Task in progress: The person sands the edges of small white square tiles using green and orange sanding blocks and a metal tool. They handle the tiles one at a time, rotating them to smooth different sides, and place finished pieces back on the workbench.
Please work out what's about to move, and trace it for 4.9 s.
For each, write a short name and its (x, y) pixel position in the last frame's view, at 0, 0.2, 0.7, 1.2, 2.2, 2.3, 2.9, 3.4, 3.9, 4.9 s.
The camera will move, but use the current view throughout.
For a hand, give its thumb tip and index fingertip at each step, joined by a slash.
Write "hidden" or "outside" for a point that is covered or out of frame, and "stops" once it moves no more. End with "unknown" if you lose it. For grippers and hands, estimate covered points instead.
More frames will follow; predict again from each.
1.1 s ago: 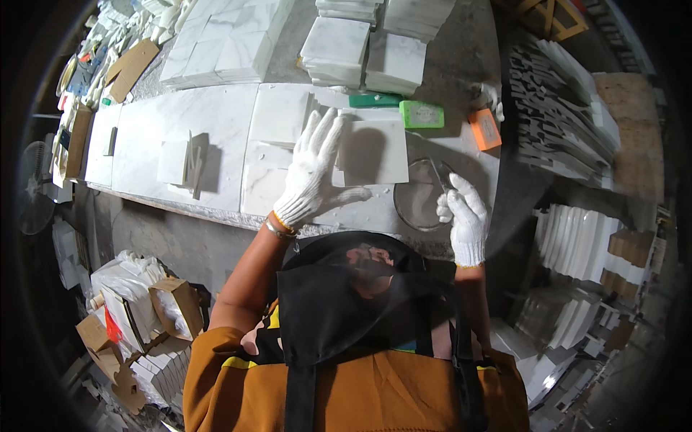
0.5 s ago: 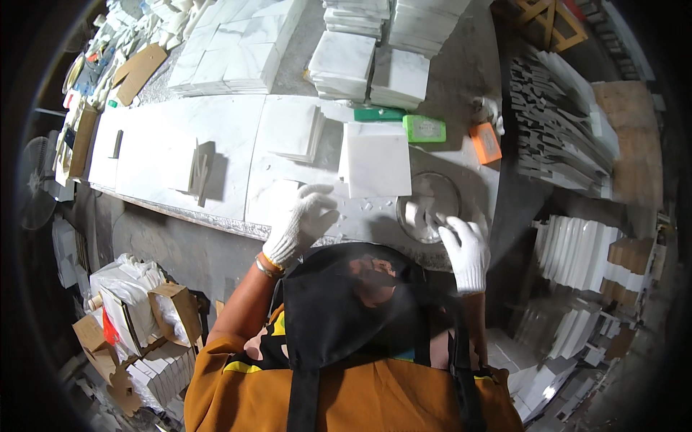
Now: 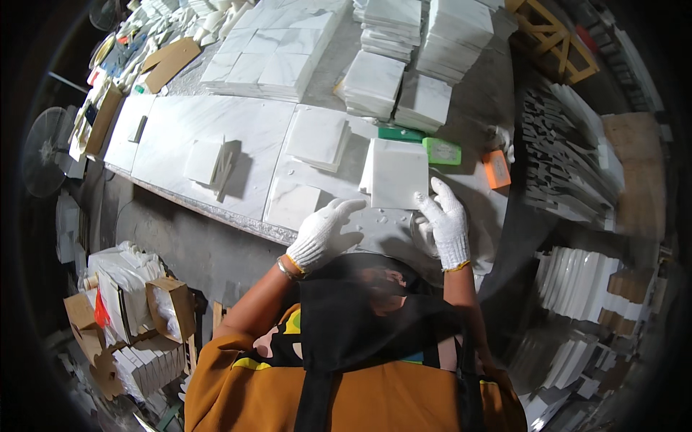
white square marble tile: (399, 175) (399, 176) (396, 224) (399, 236) (393, 252) (394, 253) (398, 298) (398, 321) (401, 303) (423, 263)
left hand: (359, 238)/(360, 204) (350, 225)/(348, 200) (394, 223)/(391, 181) (391, 231)/(397, 223) (375, 237)/(384, 240) (374, 240)/(383, 242) (377, 281)/(384, 275) (387, 287)/(408, 273) (392, 281)/(412, 257) (404, 254)/(403, 246)
right hand: (420, 196)/(429, 182) (421, 195)/(429, 182) (431, 219)/(422, 201) (466, 213)/(452, 203) (454, 283)/(458, 277) (467, 287)/(471, 283) (464, 308)/(468, 286) (401, 318)/(415, 306) (406, 301)/(417, 290) (461, 251)/(460, 240)

